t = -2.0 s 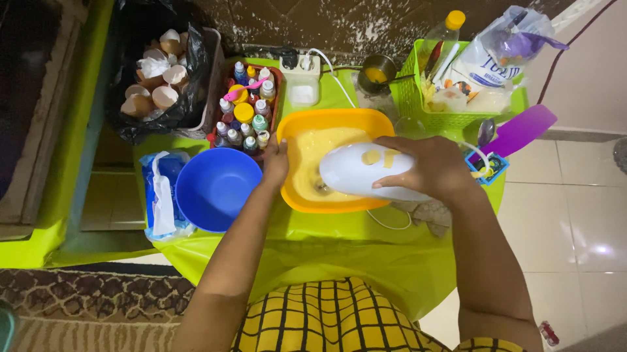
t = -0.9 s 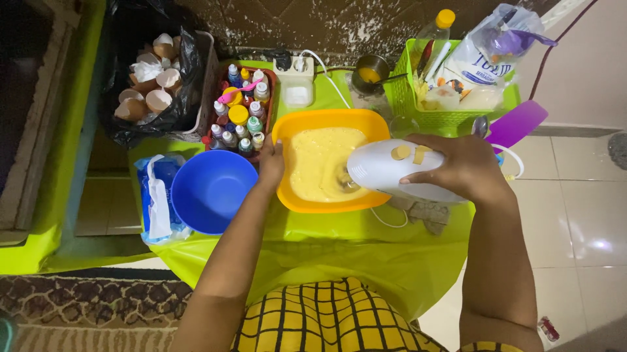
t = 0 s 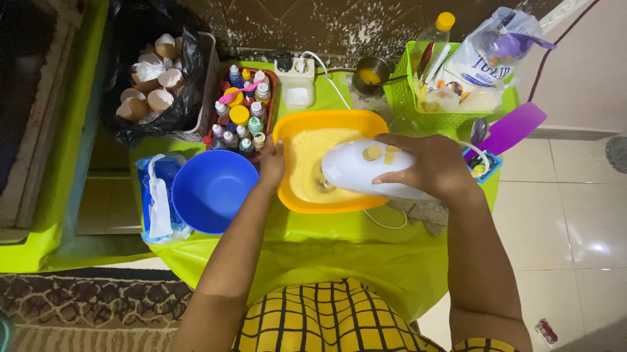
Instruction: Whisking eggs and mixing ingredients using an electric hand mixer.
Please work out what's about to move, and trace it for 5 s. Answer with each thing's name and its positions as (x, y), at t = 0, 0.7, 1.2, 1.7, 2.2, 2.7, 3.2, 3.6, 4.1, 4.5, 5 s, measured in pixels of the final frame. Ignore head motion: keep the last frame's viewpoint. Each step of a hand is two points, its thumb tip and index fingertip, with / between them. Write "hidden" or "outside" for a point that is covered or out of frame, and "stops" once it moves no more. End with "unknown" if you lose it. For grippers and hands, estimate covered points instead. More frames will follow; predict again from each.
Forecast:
white electric hand mixer: (378, 169) (367, 165) (411, 166) (386, 164) (359, 153) (364, 148) (403, 149) (411, 173) (367, 170) (368, 150) (402, 173)
right hand: (381, 182)/(379, 139) (370, 177)/(371, 135) (411, 173)/(417, 134) (385, 173)/(387, 131) (362, 161)/(365, 121) (366, 154)/(371, 116) (400, 149)/(414, 115) (409, 182)/(421, 140) (368, 181)/(368, 139) (366, 156)/(377, 120) (396, 185)/(408, 142)

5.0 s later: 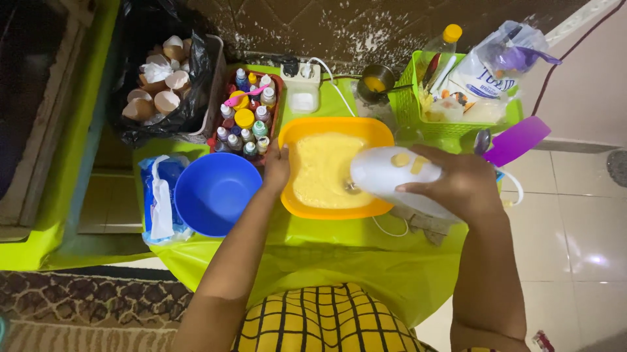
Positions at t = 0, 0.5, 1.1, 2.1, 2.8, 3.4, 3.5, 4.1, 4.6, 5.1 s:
white electric hand mixer: (408, 180) (362, 167) (382, 180) (368, 175) (355, 158) (372, 158) (380, 156) (419, 175) (391, 190) (383, 196)
left hand: (284, 144)/(282, 135) (285, 143)/(282, 134) (284, 142)/(281, 134) (284, 143)/(280, 134) (284, 143)/(282, 135) (283, 143)/(281, 135) (283, 144)/(281, 136) (284, 143)/(280, 136) (283, 145)/(280, 138) (274, 160)/(271, 149)
right hand: (401, 192)/(414, 150) (361, 175)/(368, 138) (378, 187)/(386, 148) (366, 183)/(374, 144) (359, 169)/(370, 129) (375, 162)/(386, 127) (381, 158)/(394, 124) (422, 177)/(440, 144) (394, 204)/(412, 173) (386, 211)/(412, 196)

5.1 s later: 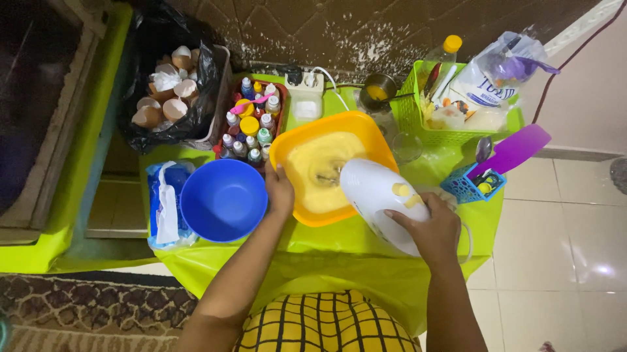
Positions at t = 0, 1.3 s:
white electric hand mixer: (386, 203) (401, 228)
left hand: (278, 165)/(275, 154) (277, 175)/(270, 169)
right hand: (388, 218)/(414, 204) (407, 247)/(417, 240)

